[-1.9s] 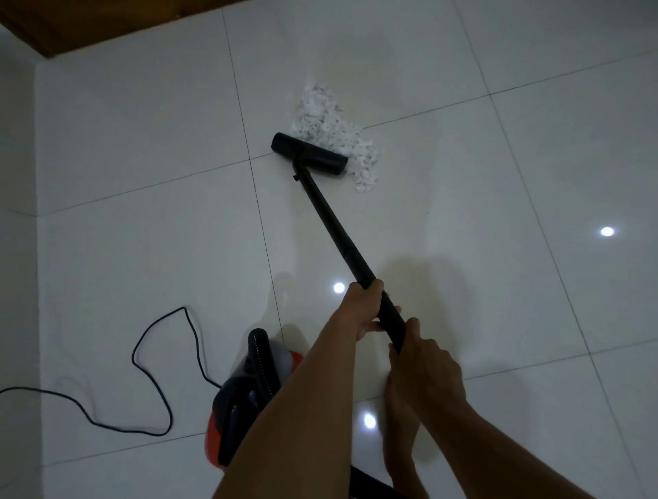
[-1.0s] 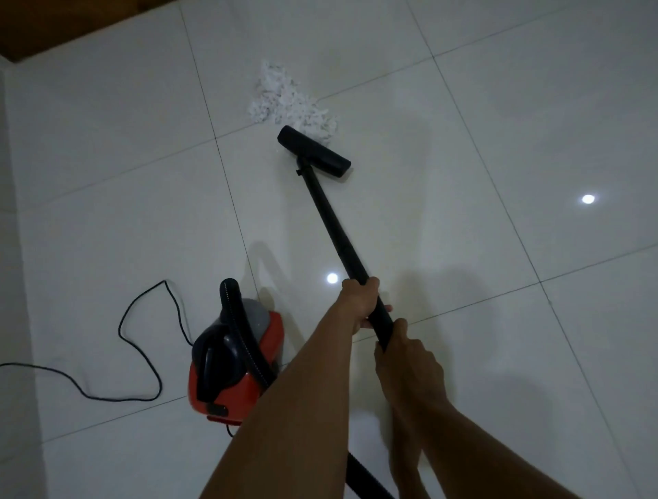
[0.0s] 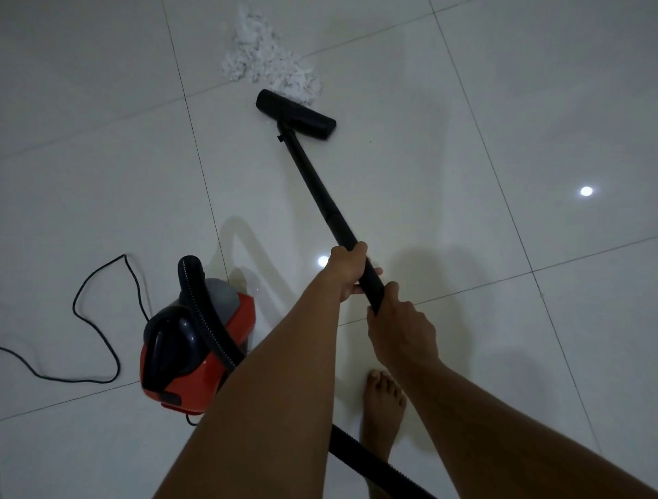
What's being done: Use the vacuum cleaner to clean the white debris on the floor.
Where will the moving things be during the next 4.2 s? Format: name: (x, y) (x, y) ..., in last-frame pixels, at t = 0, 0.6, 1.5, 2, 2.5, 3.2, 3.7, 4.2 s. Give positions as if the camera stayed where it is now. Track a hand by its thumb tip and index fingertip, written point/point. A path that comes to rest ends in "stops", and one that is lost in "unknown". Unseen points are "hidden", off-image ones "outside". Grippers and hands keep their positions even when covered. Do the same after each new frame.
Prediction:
black vacuum wand with hose and floor nozzle: (327, 208) (320, 171) (283, 160) (270, 133) (273, 126) (333, 136) (355, 141) (348, 136)
left hand: (365, 249)/(363, 254) (365, 211)/(363, 218) (328, 194)/(330, 201) (316, 169)/(318, 177) (317, 162)/(321, 170) (385, 179)/(381, 188) (408, 174)/(403, 183) (400, 163)/(398, 171)
right hand: (370, 304)/(385, 299) (379, 259)/(393, 249) (342, 235)/(357, 226) (329, 208)/(344, 197) (330, 198)/(345, 187) (402, 224)/(417, 212) (432, 215)/(445, 201) (428, 198)/(439, 185)

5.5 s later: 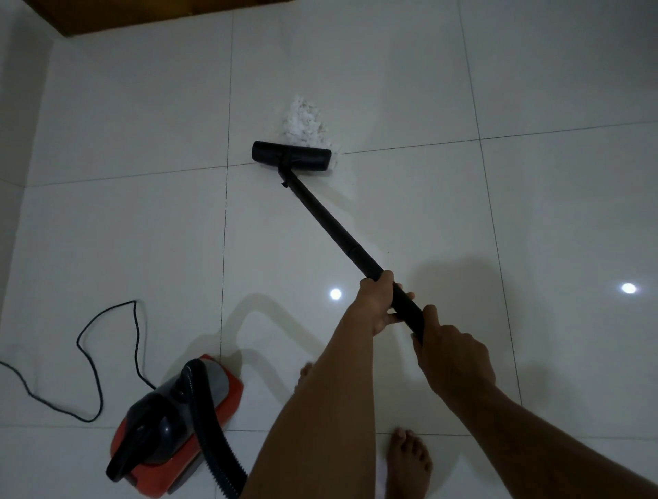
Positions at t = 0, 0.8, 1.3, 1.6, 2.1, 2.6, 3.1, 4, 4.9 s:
black vacuum wand with hose and floor nozzle: (344, 240) (340, 236) (328, 213) (329, 208) (315, 198) (336, 195) (354, 186) (340, 155) (310, 198)
left hand: (392, 280)/(394, 283) (386, 277)/(386, 279) (372, 251)/(373, 257) (370, 244)/(371, 249) (358, 235)/(359, 241) (380, 233)/(383, 239) (395, 221)/(396, 227) (378, 190)/(383, 194) (356, 226)/(356, 234)
right hand: (413, 329)/(428, 313) (400, 326)/(417, 310) (385, 298)/(401, 285) (381, 288)/(399, 277) (368, 279)/(387, 267) (395, 274)/(411, 263) (409, 264)/(425, 257) (392, 227)/(409, 220) (373, 261)/(387, 254)

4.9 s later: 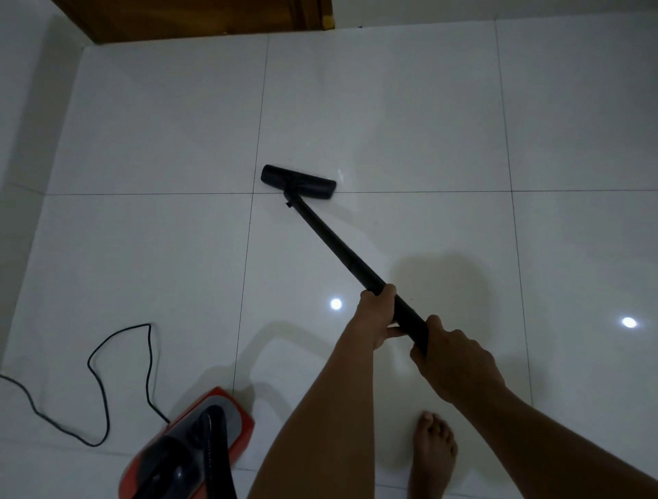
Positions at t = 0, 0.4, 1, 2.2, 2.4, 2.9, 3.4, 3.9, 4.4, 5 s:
black vacuum wand with hose and floor nozzle: (350, 259) (343, 232) (345, 198) (398, 169) (393, 188) (381, 252) (374, 293) (399, 362) (428, 362) (436, 321)
left hand: (395, 294)/(391, 297) (383, 262)/(381, 267) (386, 228)/(384, 236) (431, 200)/(429, 210) (430, 221)/(428, 230) (425, 288)/(423, 294) (418, 329)/(414, 331) (443, 414)/(432, 408) (469, 416)/(458, 411) (475, 372)/(469, 374)
right hand: (414, 339)/(428, 331) (402, 305)/(416, 300) (402, 265)/(417, 264) (441, 240)/(456, 240) (443, 262)/(458, 261) (444, 334)/(459, 332) (439, 383)/(453, 380) (458, 486)/(473, 480) (478, 484)/(495, 485) (484, 433)/(497, 428)

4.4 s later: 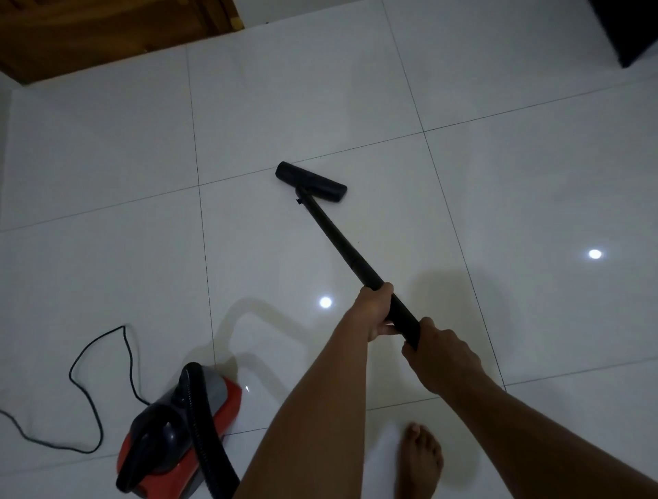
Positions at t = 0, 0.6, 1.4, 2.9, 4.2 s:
black vacuum wand with hose and floor nozzle: (354, 259) (355, 226) (279, 218) (255, 287) (232, 388)
left hand: (394, 292)/(390, 297) (394, 258)/(393, 264) (316, 239)/(319, 247) (292, 320)/(294, 320) (265, 406)/(266, 387)
right hand: (407, 339)/(422, 337) (406, 300)/(419, 297) (331, 274)/(343, 270) (298, 366)/(314, 354) (223, 494)/(256, 464)

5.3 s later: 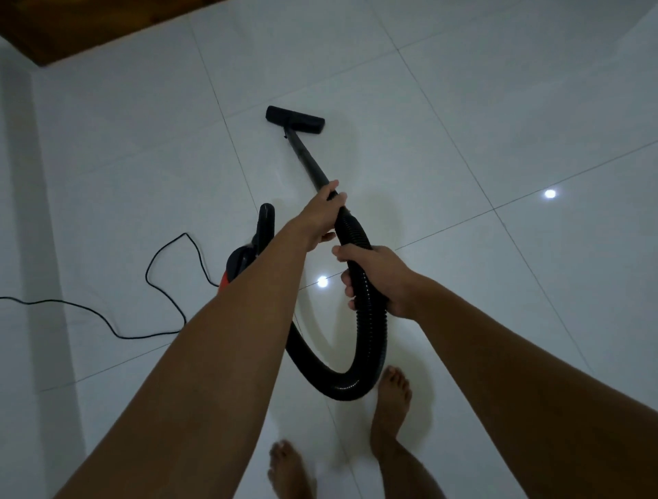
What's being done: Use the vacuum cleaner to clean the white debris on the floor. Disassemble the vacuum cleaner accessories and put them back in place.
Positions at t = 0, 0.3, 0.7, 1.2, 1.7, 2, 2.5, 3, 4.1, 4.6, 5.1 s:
black vacuum wand with hose and floor nozzle: (329, 196) (319, 201) (291, 234) (294, 271) (306, 279) (307, 276) (282, 260) (276, 276) (156, 215) (142, 162) (179, 109)
left hand: (344, 196)/(338, 183) (300, 297)/(323, 288) (311, 380)/(328, 386) (299, 339)/(305, 335) (291, 310)/(305, 313) (295, 332)/(291, 313) (269, 348)/(287, 330) (273, 339)/(261, 276) (159, 141)/(157, 124) (131, 111)/(123, 111) (98, 63)/(123, 38)
right hand: (334, 255)/(338, 264) (334, 248)/(341, 259) (303, 256)/(308, 269) (301, 299)/(311, 315) (314, 312)/(324, 320) (321, 309)/(328, 316) (299, 280)/(309, 285) (293, 306)/(307, 303) (126, 250)/(208, 199) (151, 184)/(187, 138) (156, 123)/(183, 110)

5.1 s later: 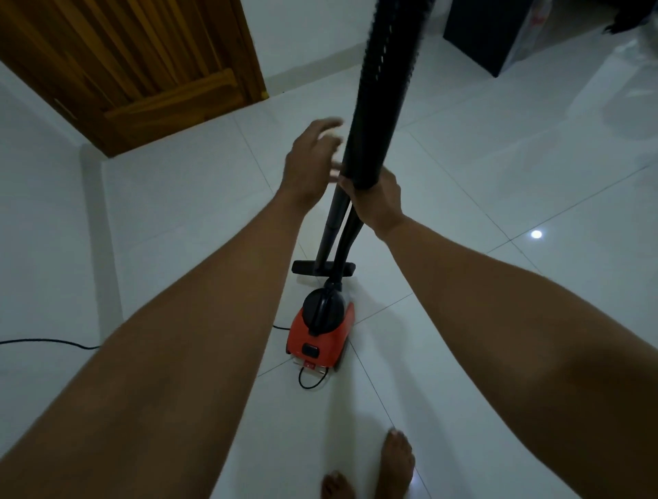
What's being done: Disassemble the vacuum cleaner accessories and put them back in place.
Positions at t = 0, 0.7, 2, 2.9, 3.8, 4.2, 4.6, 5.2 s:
black vacuum wand with hose and floor nozzle: (353, 170) (348, 182) (342, 222) (319, 233) (313, 234) (309, 235) (310, 232) (317, 227)
red and black vacuum cleaner body: (322, 325) (322, 325) (322, 325) (322, 344) (318, 345) (317, 343) (317, 342) (323, 340)
left hand: (335, 146)/(342, 133) (365, 200)/(340, 193) (358, 197)/(328, 182) (304, 321)/(301, 311) (309, 360)/(297, 323) (314, 356)/(297, 323) (310, 351)/(296, 321) (327, 307)/(324, 311)
right hand: (340, 179)/(350, 171) (332, 144)/(347, 130) (320, 240)/(336, 226) (307, 240)/(319, 231) (302, 245)/(314, 234) (297, 245)/(310, 233) (298, 243)/(311, 231) (302, 239)/(317, 225)

